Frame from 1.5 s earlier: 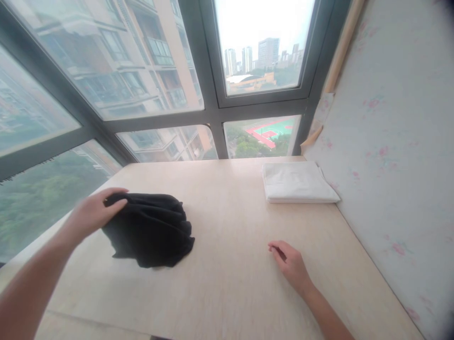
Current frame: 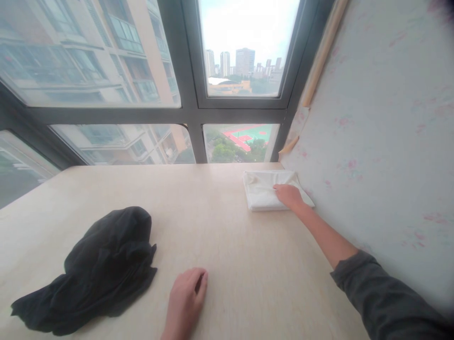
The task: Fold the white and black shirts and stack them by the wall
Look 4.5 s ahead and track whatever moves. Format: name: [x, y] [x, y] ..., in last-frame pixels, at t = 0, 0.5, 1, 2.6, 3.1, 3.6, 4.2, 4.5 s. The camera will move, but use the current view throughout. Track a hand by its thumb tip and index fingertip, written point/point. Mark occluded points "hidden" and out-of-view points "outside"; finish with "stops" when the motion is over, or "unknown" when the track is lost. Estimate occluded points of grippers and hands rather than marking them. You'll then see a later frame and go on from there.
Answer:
cream shirt: [273, 188] [275, 184] [246, 225] hidden [96, 266] stops
off-white shirt: hidden [309, 210] [309, 210] [309, 210] [309, 210] [274, 186] [271, 190] [271, 192]
left hand: [206, 277]/[206, 280] [205, 276]/[205, 280] [190, 267]/[194, 262] unknown
right hand: [278, 191]/[274, 191] [283, 166]/[281, 168] [276, 86]/[275, 109] [271, 260]/[265, 255] [286, 204]/[278, 201] [276, 193]/[273, 192] [277, 186]/[276, 188] [283, 177]/[282, 179]

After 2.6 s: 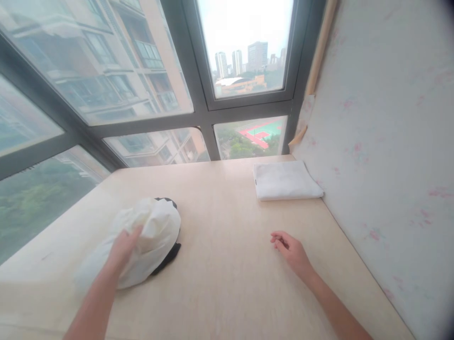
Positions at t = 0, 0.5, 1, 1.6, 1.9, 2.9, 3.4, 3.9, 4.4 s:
off-white shirt: [287, 179] [287, 179] [272, 172] [270, 176] [268, 177] [200, 242] hidden [122, 268] [123, 254]
right hand: [276, 241]/[272, 237] [293, 192]/[286, 190] [285, 183]/[282, 183] [286, 176]/[285, 178] [290, 167]/[290, 169] [244, 115]/[243, 116] [217, 174]/[218, 167] [263, 236]/[259, 234] [265, 236]/[260, 234]

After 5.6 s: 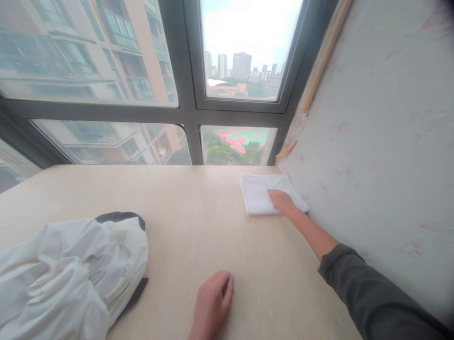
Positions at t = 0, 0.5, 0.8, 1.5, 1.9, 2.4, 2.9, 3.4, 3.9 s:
bright white shirt: [270, 194] [270, 194] [270, 194] [270, 194] [271, 195] [272, 181] [287, 207] [267, 299] [232, 312]
left hand: [232, 280]/[230, 292] [231, 280]/[229, 293] [231, 280]/[230, 292] [231, 280]/[230, 292] [230, 280]/[230, 293] [230, 279]/[229, 291] [229, 277]/[229, 282] [211, 263]/[214, 254] [229, 250]/[227, 241]
right hand: [274, 198]/[267, 193] [282, 187]/[276, 183] [275, 195]/[271, 188] [274, 197]/[270, 194] [274, 194]/[273, 195] [292, 161]/[289, 156] [291, 137]/[291, 131] [249, 198]/[246, 201] [217, 214]/[207, 196]

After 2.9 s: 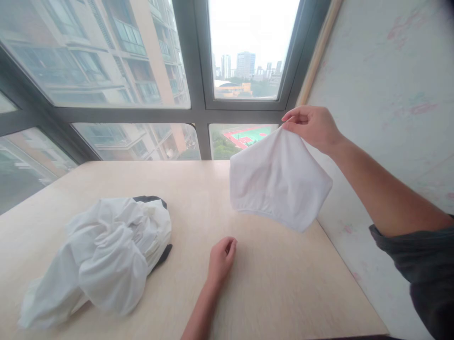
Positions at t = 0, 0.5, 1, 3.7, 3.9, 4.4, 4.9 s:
bright white shirt: [279, 179] [263, 233] [239, 246] [92, 254] stops
white T-shirt with chest logo: [279, 185] [279, 185] [279, 185] [279, 185] [275, 180] [272, 174] [284, 172]
left hand: [236, 242]/[237, 247] [223, 221]/[224, 218] [236, 199]/[234, 197] [170, 246]/[169, 239] [209, 258]/[212, 255] [223, 259]/[227, 260] [223, 261]/[227, 261]
right hand: [282, 127]/[283, 123] [249, 166]/[247, 170] [228, 170]/[221, 162] [276, 188]/[269, 183] [275, 189]/[270, 187] [284, 167]/[282, 167] [301, 115]/[295, 115]

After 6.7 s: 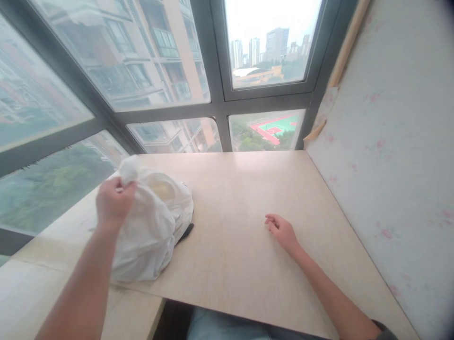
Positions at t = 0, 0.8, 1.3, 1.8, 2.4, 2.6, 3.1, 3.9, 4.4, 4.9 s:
white T-shirt with chest logo: [148, 217] [143, 224] [143, 224] [143, 224] [143, 224] [143, 224] [143, 224] [143, 224] [147, 219] [189, 224]
left hand: [150, 192]/[145, 193] [252, 238]/[252, 252] [258, 244]/[254, 256] [259, 244]/[255, 255] [258, 242]/[258, 247] [257, 242]/[258, 247] [258, 244]/[259, 250] [234, 243]/[236, 235] [135, 253]/[138, 245] [251, 235]/[256, 224]
right hand: [270, 223]/[265, 219] [260, 235]/[261, 251] [260, 237]/[263, 250] [261, 237]/[264, 250] [260, 237]/[259, 247] [259, 237]/[258, 247] [259, 240]/[258, 249] [261, 241]/[266, 252] [258, 240]/[260, 250] [246, 240]/[248, 220]

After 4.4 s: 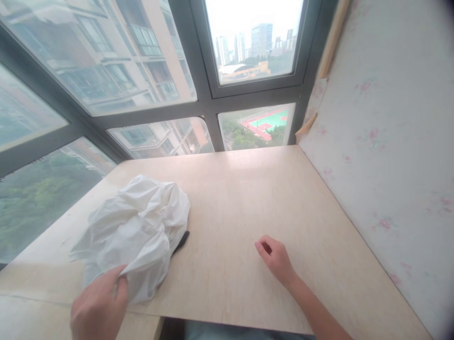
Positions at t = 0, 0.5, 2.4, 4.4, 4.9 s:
white T-shirt with chest logo: [135, 234] [183, 237] [245, 195] [257, 219] [250, 221]
left hand: [123, 275]/[126, 265] [250, 241]/[255, 229] [158, 103]/[152, 107] [197, 192]/[196, 194] [198, 184]/[194, 183]
right hand: [258, 243]/[261, 253] [245, 246]/[246, 225] [315, 47]/[333, 41] [296, 173]/[297, 170] [275, 191]/[271, 184]

